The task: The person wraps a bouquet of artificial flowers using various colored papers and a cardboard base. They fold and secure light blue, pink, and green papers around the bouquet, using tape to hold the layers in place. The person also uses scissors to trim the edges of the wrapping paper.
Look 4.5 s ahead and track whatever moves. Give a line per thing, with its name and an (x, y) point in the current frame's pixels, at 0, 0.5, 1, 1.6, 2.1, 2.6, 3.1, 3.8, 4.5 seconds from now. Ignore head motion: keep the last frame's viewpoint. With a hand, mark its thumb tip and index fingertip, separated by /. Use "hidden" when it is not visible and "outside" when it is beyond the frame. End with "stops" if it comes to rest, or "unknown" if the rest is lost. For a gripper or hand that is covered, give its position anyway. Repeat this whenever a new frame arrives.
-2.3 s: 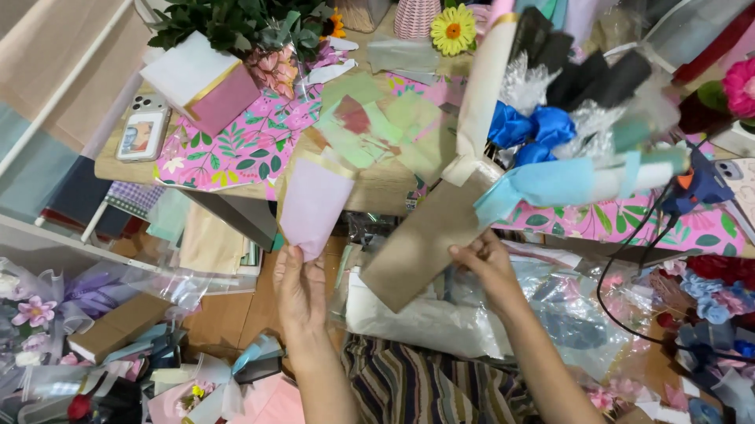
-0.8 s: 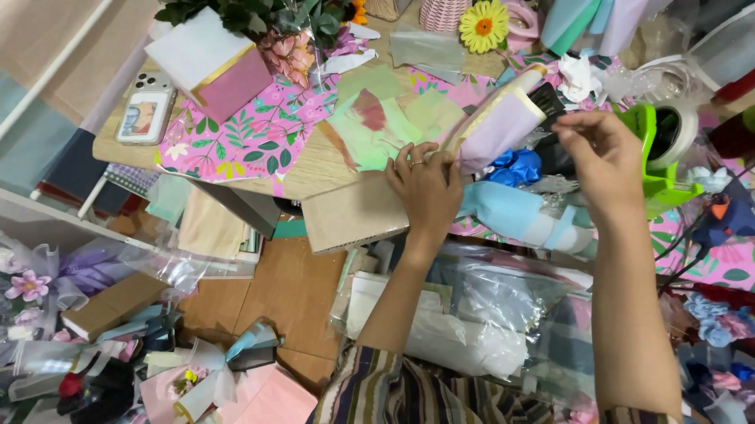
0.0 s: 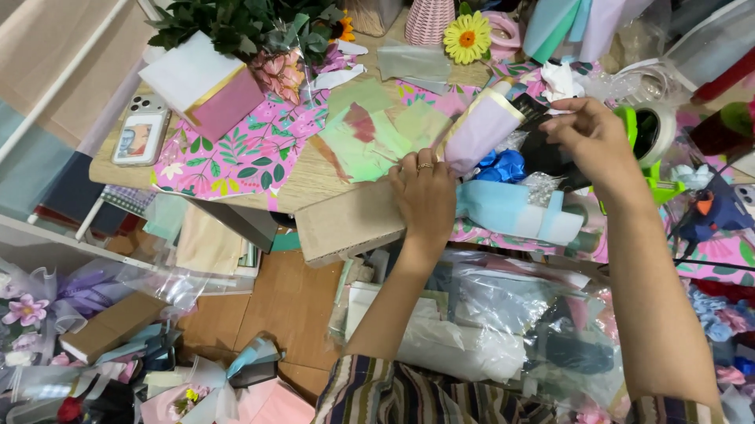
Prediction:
strip of clear tape: hidden hidden hidden (662, 204) (647, 224) (458, 169) (441, 167) hidden hidden
left hand: (441, 165)/(441, 174) (454, 173)/(448, 165) (454, 173)/(445, 164) (457, 176)/(447, 173) (451, 174)/(445, 169) (448, 176)/(443, 178) (442, 181)/(439, 183) (440, 181)/(433, 176) (434, 172)/(436, 175)
right hand: (553, 127)/(554, 110) (719, 136)/(726, 120) (654, 166)/(673, 148) (664, 216)/(678, 211) (657, 225)/(661, 224) (471, 167)/(469, 162) (451, 168)/(447, 168) (450, 167)/(449, 168) (454, 175)/(445, 159)

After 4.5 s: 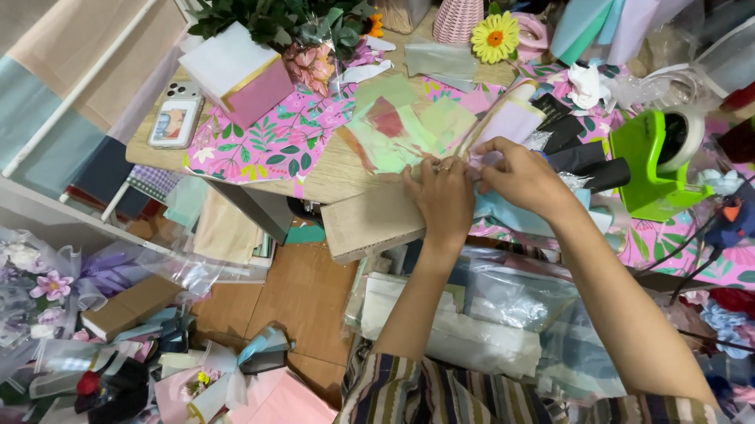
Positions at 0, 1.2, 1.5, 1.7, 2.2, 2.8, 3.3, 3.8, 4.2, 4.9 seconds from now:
right hand: (485, 174)/(475, 157) (486, 177)/(488, 169) (505, 174)/(500, 170) (506, 182)/(492, 163) (491, 177)/(489, 179) (488, 181)/(495, 186) (484, 202)/(486, 203) (489, 208)/(484, 209) (489, 210)/(484, 213) (498, 237)/(484, 211)

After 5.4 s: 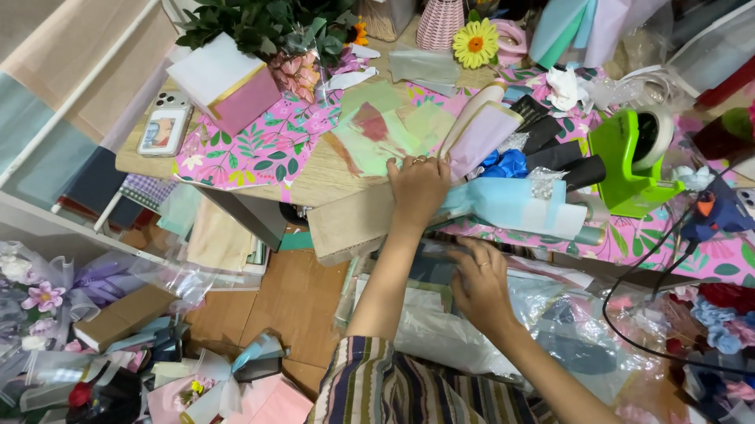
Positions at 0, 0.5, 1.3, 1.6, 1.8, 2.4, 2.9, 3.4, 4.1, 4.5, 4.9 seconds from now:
blue flower bouquet on cardboard base: (467, 186) (469, 193) (485, 201) (487, 212) stops
lilac paper with gold border: (483, 138) (483, 140) (464, 167) (465, 176) stops
pink paper sheet: hidden hidden hidden hidden hidden hidden hidden (607, 328) (605, 324) (610, 326) (632, 337)
left hand: (443, 164)/(436, 169) (438, 173)/(431, 160) (463, 247)/(434, 209) (450, 243)/(430, 211) (458, 249)/(445, 220) (473, 259)/(476, 245) (483, 264)/(488, 255) (474, 260)/(481, 251) (482, 260)/(488, 250) (479, 261)/(486, 251) (475, 259)/(482, 249)
right hand: (458, 272)/(449, 253) (465, 257)/(469, 228) (518, 278)/(527, 242) (587, 402)/(556, 379) outside (665, 330)/(644, 330) (595, 311)/(596, 307) (653, 327)/(650, 325) (636, 339)/(647, 314) (641, 338)/(634, 315) (699, 335)/(696, 337)

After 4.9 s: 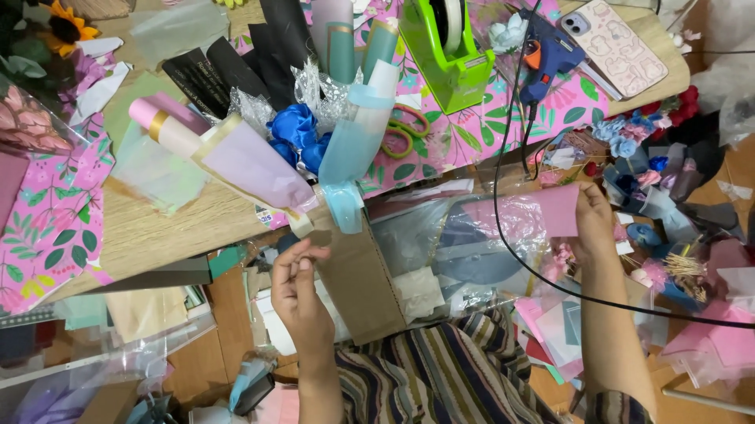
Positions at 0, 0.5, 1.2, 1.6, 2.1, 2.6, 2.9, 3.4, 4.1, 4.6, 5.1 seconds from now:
pink paper sheet: (525, 214) (579, 207) (561, 349) (437, 325) (425, 295) (414, 309) (388, 279) (351, 242) (343, 270) (360, 263) (323, 265)
left hand: (302, 261)/(308, 244) (303, 263)/(309, 245) (304, 274)/(303, 251) (387, 366)/(382, 291) (308, 306)/(313, 293) (307, 326)/(293, 285) (297, 295)/(290, 327) (315, 297)/(335, 265) (316, 292)/(344, 292) (337, 294)/(355, 271) (300, 280)/(316, 301)
right hand: (573, 188)/(572, 190) (635, 199)/(642, 195) (582, 301)/(595, 298) (482, 309)/(467, 288) (478, 276)/(471, 252) (465, 268)/(455, 264) (439, 251)/(450, 251) (396, 269)/(386, 235) (368, 280)/(368, 239) (369, 260)/(373, 247) (401, 196)/(398, 180)

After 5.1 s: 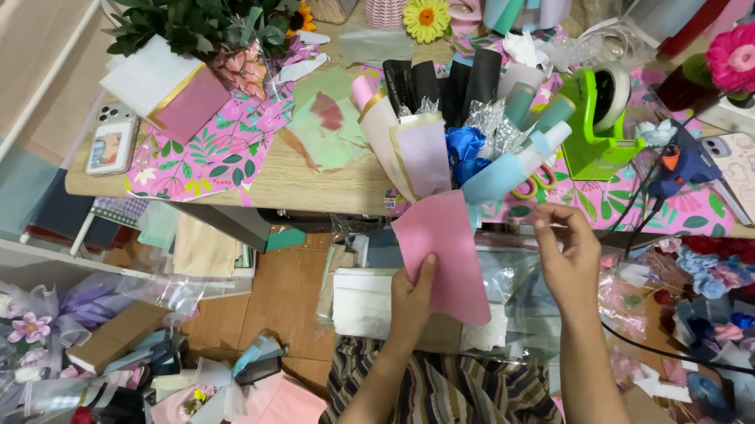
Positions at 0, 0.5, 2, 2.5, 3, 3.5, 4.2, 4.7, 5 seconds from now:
pink paper sheet: (444, 254) (431, 253) (382, 225) (418, 241) (426, 239) (433, 240) (479, 284) (396, 243) (392, 245)
green-handled scissors: (534, 183) (526, 188) (486, 342) (481, 328) (493, 322) (494, 319) (579, 254) (534, 249) (534, 221)
left hand: (432, 255)/(438, 278) (421, 254)/(417, 280) (370, 233)/(384, 230) (401, 246)/(409, 263) (404, 247)/(412, 251) (409, 247)/(418, 240) (458, 282)/(461, 294) (395, 251)/(395, 251) (395, 250)/(390, 247)
right hand: (538, 222)/(541, 208) (523, 184)/(544, 178) (545, 404)/(468, 358) (536, 385)/(457, 356) (533, 357)/(481, 351) (528, 353)/(485, 349) (589, 281)/(551, 271) (499, 272)/(511, 257) (514, 219)/(541, 209)

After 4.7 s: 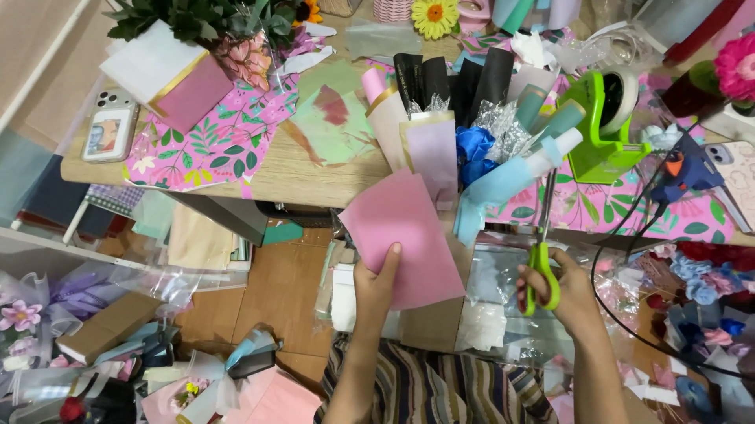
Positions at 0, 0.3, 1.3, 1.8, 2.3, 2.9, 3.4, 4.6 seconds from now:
pink paper sheet: (403, 240) (400, 242) (481, 240) (506, 236) (509, 235) (503, 223) (502, 250) (549, 249)
pink paper sheet: hidden hidden (399, 235) (355, 174) (348, 125) (363, 150) stops
green-handled scissors: (541, 250) (541, 222) (545, 203) stops
left hand: (403, 248)/(402, 248) (403, 247)/(397, 244) (376, 241)/(380, 266) (327, 170)/(331, 173) (326, 119)/(318, 112) (376, 192)/(378, 176) (492, 279)/(479, 229) (491, 276)/(493, 280)
right hand: (505, 272)/(517, 258) (522, 219)/(549, 210) (506, 257)/(506, 261) (529, 254)/(532, 251) (532, 253)/(533, 245) (525, 249)/(528, 249) (514, 268)/(511, 263) (502, 274)/(504, 264)

